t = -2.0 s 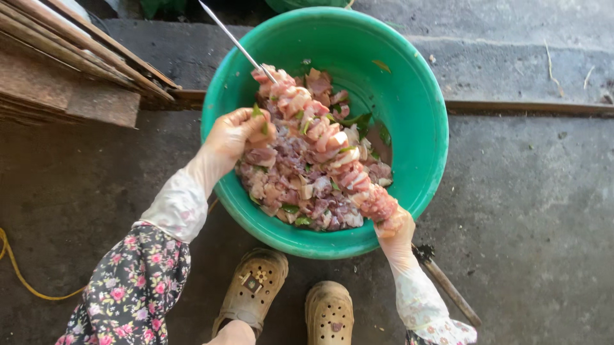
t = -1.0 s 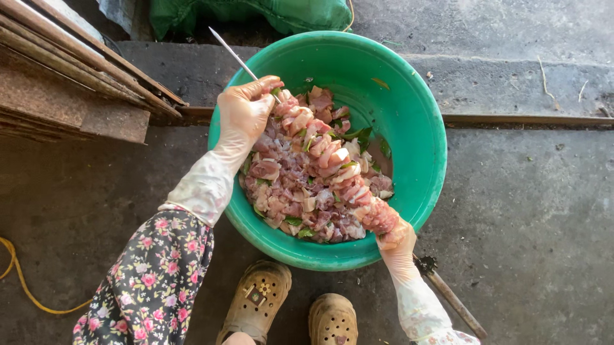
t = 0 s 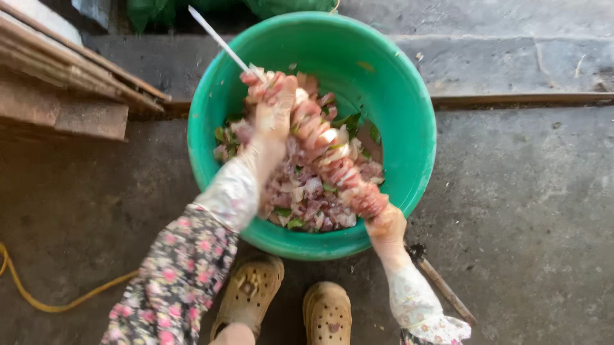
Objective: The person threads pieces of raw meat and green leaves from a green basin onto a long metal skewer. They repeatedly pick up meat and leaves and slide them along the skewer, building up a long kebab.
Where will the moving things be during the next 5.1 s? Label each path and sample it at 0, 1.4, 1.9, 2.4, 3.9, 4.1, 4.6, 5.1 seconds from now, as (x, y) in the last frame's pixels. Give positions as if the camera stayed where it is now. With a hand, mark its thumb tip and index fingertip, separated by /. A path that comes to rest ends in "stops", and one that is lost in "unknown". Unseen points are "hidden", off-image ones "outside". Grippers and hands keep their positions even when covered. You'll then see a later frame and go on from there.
pale pink raw meat piece: hidden (260, 104) (255, 104) (253, 75) (275, 65) hidden hidden hidden
left hand: (294, 76)/(289, 73) (260, 118)/(266, 102) (246, 113)/(253, 106) (240, 67)/(248, 63) (269, 62)/(283, 76) (270, 59)/(288, 84) (300, 83)/(296, 89) (257, 136)/(259, 130)
right hand: (369, 205)/(373, 202) (371, 207)/(379, 204) (375, 207)/(381, 203) (375, 205)/(380, 204) (372, 206)/(377, 187) (368, 210)/(373, 193) (363, 213)/(369, 198) (375, 212)/(382, 212)

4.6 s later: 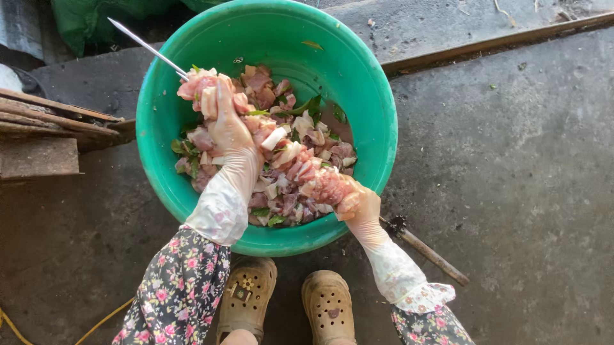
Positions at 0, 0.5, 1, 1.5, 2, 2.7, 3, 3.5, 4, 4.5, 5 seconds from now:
long metal skewer loaded with meat: (266, 137) (279, 125) (282, 131) (281, 127) (284, 130) (278, 133) (272, 134) (270, 137) (268, 135) (280, 115) (267, 130)
raw meat piece with green leaf: hidden hidden (210, 134) (203, 120) (178, 64) (195, 78) (195, 87) hidden hidden hidden hidden
left hand: (223, 78)/(223, 85) (209, 141)/(210, 134) (199, 131)/(200, 118) (197, 117)/(193, 108) (179, 71)/(179, 54) (191, 88)/(196, 72) (184, 87)/(195, 81) (218, 93)/(233, 101) (271, 111)/(282, 128) (271, 129)/(275, 120) (281, 170)/(283, 135)
right hand: (331, 195)/(335, 178) (348, 191)/(354, 189) (349, 193)/(354, 188) (348, 193)/(353, 191) (350, 192)/(354, 189) (345, 190)/(347, 173) (345, 189)/(344, 175) (340, 191)/(338, 176) (339, 191)/(336, 174) (348, 170)/(358, 172) (360, 161)/(358, 162)

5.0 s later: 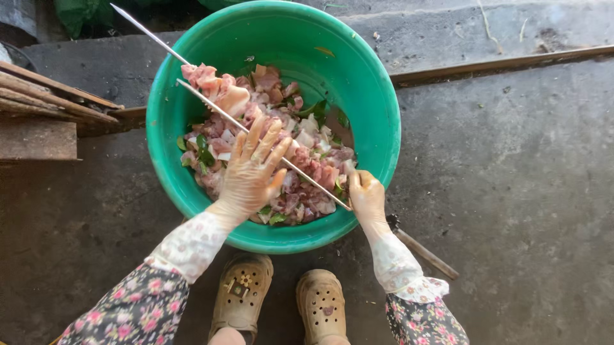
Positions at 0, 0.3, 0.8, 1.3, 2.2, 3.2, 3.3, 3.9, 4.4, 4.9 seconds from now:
long metal skewer loaded with meat: (266, 137) (271, 141) (288, 186) (288, 136) (301, 130) (267, 98) (269, 95) (268, 93) (265, 96) (270, 99)
left hand: (280, 172)/(286, 139) (263, 170)/(250, 127) (298, 170)/(288, 143) (308, 118)/(290, 102) (321, 144)/(313, 133) (238, 142)/(221, 135) (256, 164)/(243, 146) (214, 120)/(211, 113) (299, 197)/(293, 183) (225, 172)/(222, 146)
right hand: (352, 172)/(349, 173) (359, 173)/(359, 167) (316, 178)/(321, 172) (320, 172)/(330, 160) (327, 162)/(337, 155) (337, 163)/(343, 163) (341, 162)/(345, 157) (335, 162)/(340, 158) (333, 164)/(338, 163) (332, 160)/(343, 149)

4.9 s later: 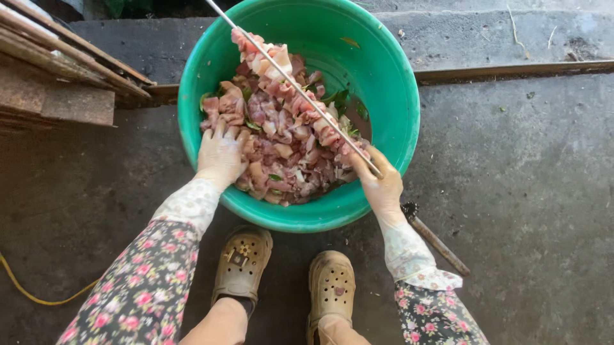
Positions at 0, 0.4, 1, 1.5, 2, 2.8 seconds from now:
long metal skewer loaded with meat: (297, 89) (303, 93) (300, 103) (297, 101) (296, 104) (297, 108)
left hand: (245, 160)/(245, 134) (232, 131)/(234, 126) (280, 149)/(280, 150) (255, 124)/(261, 119) (228, 118)/(229, 117) (237, 58)/(236, 56)
right hand: (355, 157)/(367, 147) (368, 159)/(365, 155) (367, 166)/(363, 164) (364, 169)/(361, 167) stops

